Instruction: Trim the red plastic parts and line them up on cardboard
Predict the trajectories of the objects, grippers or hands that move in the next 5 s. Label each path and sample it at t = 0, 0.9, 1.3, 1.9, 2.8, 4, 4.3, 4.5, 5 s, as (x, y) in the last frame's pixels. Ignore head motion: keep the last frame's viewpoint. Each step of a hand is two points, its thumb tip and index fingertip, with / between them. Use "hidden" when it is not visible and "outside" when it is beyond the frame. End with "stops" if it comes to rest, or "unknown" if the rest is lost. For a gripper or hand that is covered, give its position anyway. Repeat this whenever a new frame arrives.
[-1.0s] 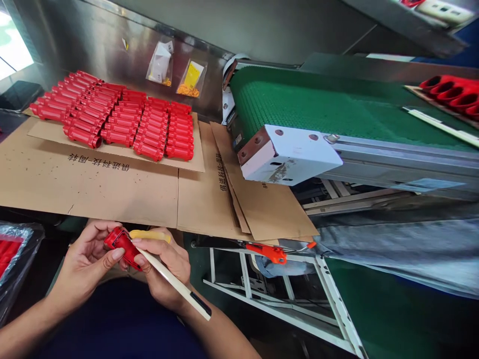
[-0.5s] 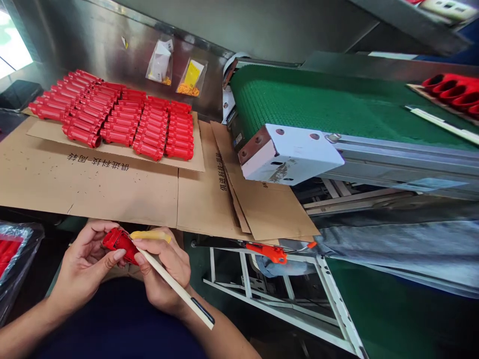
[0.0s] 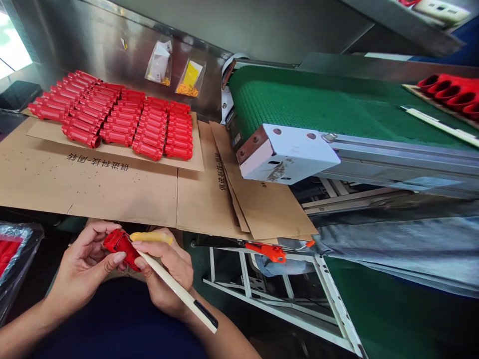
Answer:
red plastic tube part: (123, 247) (120, 245) (122, 244) (117, 239) (109, 244) (111, 259) (117, 239) (111, 242) (106, 249)
cream utility knife: (177, 286) (189, 259) (190, 256) (220, 283) (193, 307) (168, 240) (181, 245) (197, 271) (180, 289)
left hand: (125, 250)/(120, 231) (114, 242)/(109, 225) (115, 242)/(113, 221) (110, 231)/(116, 214) (112, 223)/(121, 218) (120, 234)/(136, 231) (114, 246)/(120, 226) (107, 249)/(108, 230) (109, 254)/(108, 237)
right hand: (138, 261)/(132, 247) (155, 254)/(151, 242) (161, 260)/(157, 248) (174, 286)/(163, 284) (145, 269)/(140, 264) (128, 239)/(135, 252) (141, 236)/(142, 246) (152, 245)/(144, 238) (136, 268)/(126, 260)

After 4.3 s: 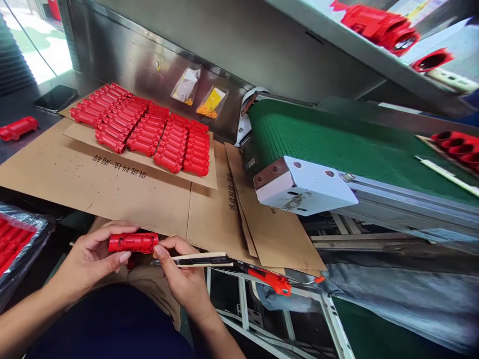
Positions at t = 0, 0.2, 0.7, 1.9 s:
red plastic tube part: (134, 243) (128, 246) (124, 252) (131, 257)
cream utility knife: (195, 260) (213, 289) (197, 305) (201, 280)
left hand: (132, 250)/(137, 231) (125, 252)/(126, 233) (128, 258)/(126, 240) (133, 257)/(130, 242)
right hand: (157, 245)/(155, 254) (168, 256)/(163, 247) (153, 276)/(146, 266) (157, 271)/(152, 261)

